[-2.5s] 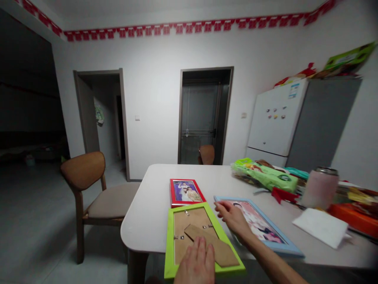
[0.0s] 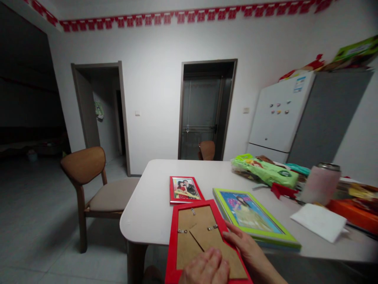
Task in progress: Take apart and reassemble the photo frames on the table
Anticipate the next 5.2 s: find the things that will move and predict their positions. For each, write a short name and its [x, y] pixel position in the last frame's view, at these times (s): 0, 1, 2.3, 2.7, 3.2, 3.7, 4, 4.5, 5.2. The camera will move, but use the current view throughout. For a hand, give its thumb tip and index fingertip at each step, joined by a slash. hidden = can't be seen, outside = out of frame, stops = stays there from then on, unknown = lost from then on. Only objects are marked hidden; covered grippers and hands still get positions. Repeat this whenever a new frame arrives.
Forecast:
red photo frame: [202, 240] [196, 233] [196, 234] [196, 231] [197, 233] [198, 231] [198, 232] [200, 230] [200, 225]
brown backing board with stand: [202, 239] [196, 233] [193, 234] [194, 230] [196, 231] [160, 217] [149, 223] [143, 225] [143, 225]
purple wedding photo with cream paper insert: hidden hidden hidden hidden hidden [196, 230] [197, 231] [200, 229] [196, 219]
left hand: [218, 275]/[228, 262] [177, 233]/[173, 214] [174, 234]/[172, 215] [175, 235]/[173, 216] [178, 230]/[175, 216] [148, 213]/[149, 217] [137, 218]/[136, 221] unknown
right hand: [222, 229]/[215, 217] [209, 221]/[205, 224] unknown

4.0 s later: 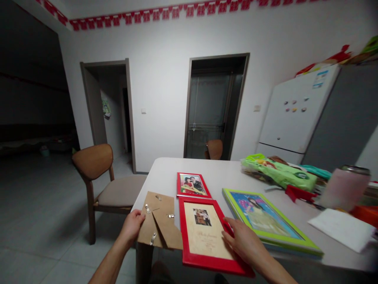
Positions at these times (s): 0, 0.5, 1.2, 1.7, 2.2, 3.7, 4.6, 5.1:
red photo frame: [209, 232] [212, 230] [212, 225] [212, 228] [210, 232] stops
purple wedding photo with cream paper insert: [207, 230] [210, 228] [210, 218] [182, 215] [183, 225] [215, 227] [210, 226] [208, 230]
right hand: [225, 230]/[222, 222] [230, 228]/[226, 212] [225, 216]/[226, 202] [230, 223]/[224, 212] [228, 229]/[226, 228] [225, 215]/[216, 206] [218, 211]/[214, 213] [214, 214]/[216, 214]

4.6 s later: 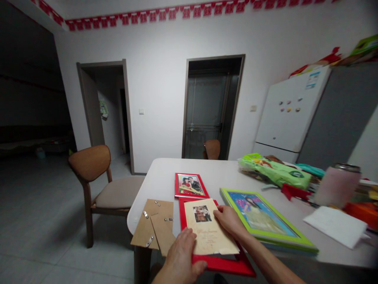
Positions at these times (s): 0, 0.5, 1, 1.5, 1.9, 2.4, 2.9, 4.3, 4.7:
brown backing board with stand: [155, 225] [155, 225] [155, 217] [162, 216] [208, 230] [208, 228] [208, 229] [200, 233] [202, 233]
left hand: [202, 269]/[194, 235] [209, 280]/[202, 242] [145, 238]/[149, 222] [149, 239]/[156, 216] [214, 265]/[203, 229] [210, 270]/[200, 237] [209, 269]/[199, 237] [206, 278]/[198, 243] outside/[196, 240]
right hand: [216, 211]/[212, 213] [212, 214]/[214, 215] [159, 245]/[158, 222] [178, 234]/[170, 210] [231, 246]/[221, 229] [221, 231]/[214, 225] [218, 225]/[217, 228] [194, 215]/[190, 212] [196, 204]/[197, 206]

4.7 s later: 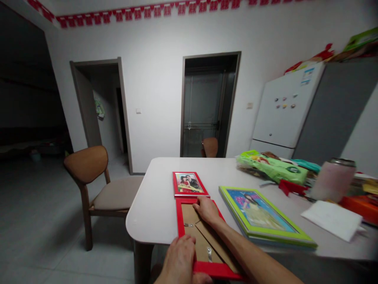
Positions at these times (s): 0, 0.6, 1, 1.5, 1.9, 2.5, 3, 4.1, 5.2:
red photo frame: [204, 234] [207, 215] [236, 201] [263, 206] stops
brown backing board with stand: [203, 235] [207, 213] hidden hidden hidden hidden hidden hidden hidden
purple wedding photo with cream paper insert: hidden hidden [236, 198] [263, 205] stops
red photo frame: [190, 184] [190, 184] [190, 184] [190, 184] [192, 183] [195, 212] [185, 202] [197, 222] [198, 222]
brown backing board with stand: hidden hidden hidden hidden hidden hidden [204, 204] [198, 221] [197, 223]
photo of couple in red dress and dark suit: [190, 183] [190, 183] [190, 183] [190, 183] [192, 181] [195, 211] hidden hidden hidden
left hand: outside/[196, 241] [208, 251]/[207, 222] [232, 207]/[212, 189] [255, 224]/[247, 209] [201, 200]/[194, 188] [206, 246]/[212, 235] [181, 199]/[172, 186] [184, 254]/[180, 230] [190, 258]/[186, 229]
right hand: [196, 203]/[197, 206] [232, 221]/[222, 219] [252, 207]/[245, 197] [281, 206]/[274, 200] [244, 206]/[234, 197] [226, 237]/[220, 218] [193, 234]/[192, 207] [211, 251]/[201, 233] [198, 213]/[195, 212]

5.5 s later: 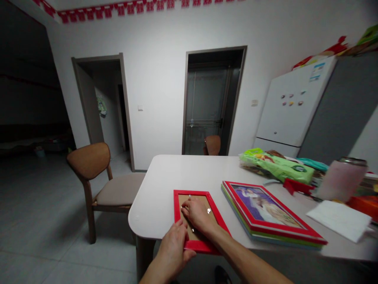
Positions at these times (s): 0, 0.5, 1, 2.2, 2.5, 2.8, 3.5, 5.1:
brown backing board with stand: [200, 219] [196, 219] [198, 218] [157, 217] [150, 217] stops
photo of couple in red dress and dark suit: hidden hidden hidden [200, 218] [201, 211] [193, 193] [178, 218] [207, 217]
left hand: [191, 254]/[189, 224] [192, 254]/[188, 223] [193, 251]/[188, 222] [141, 216]/[142, 205] [190, 224]/[185, 203] [197, 215]/[203, 197] [161, 228]/[162, 214] [191, 240]/[189, 219]
right hand: [182, 208]/[183, 211] [189, 201]/[186, 198] [206, 222]/[200, 212] [220, 215]/[217, 205] [215, 207]/[216, 192] [213, 205]/[215, 190] [221, 217]/[218, 211] [216, 206]/[208, 204]

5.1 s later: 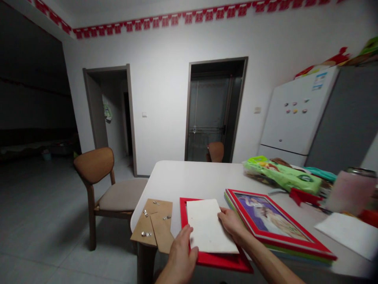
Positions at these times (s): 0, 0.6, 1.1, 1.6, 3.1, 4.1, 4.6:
brown backing board with stand: [154, 223] [154, 223] [155, 219] [182, 220] [205, 227] stops
left hand: [194, 249]/[191, 227] [167, 259]/[166, 226] [149, 245]/[157, 230] [179, 248]/[178, 227] [205, 267]/[196, 234] [205, 270]/[196, 235] [204, 274]/[197, 236]
right hand: [219, 215]/[211, 212] [213, 219]/[217, 218] [157, 246]/[160, 230] [201, 239]/[193, 222] [218, 222]/[214, 225] [212, 262]/[204, 259] unknown

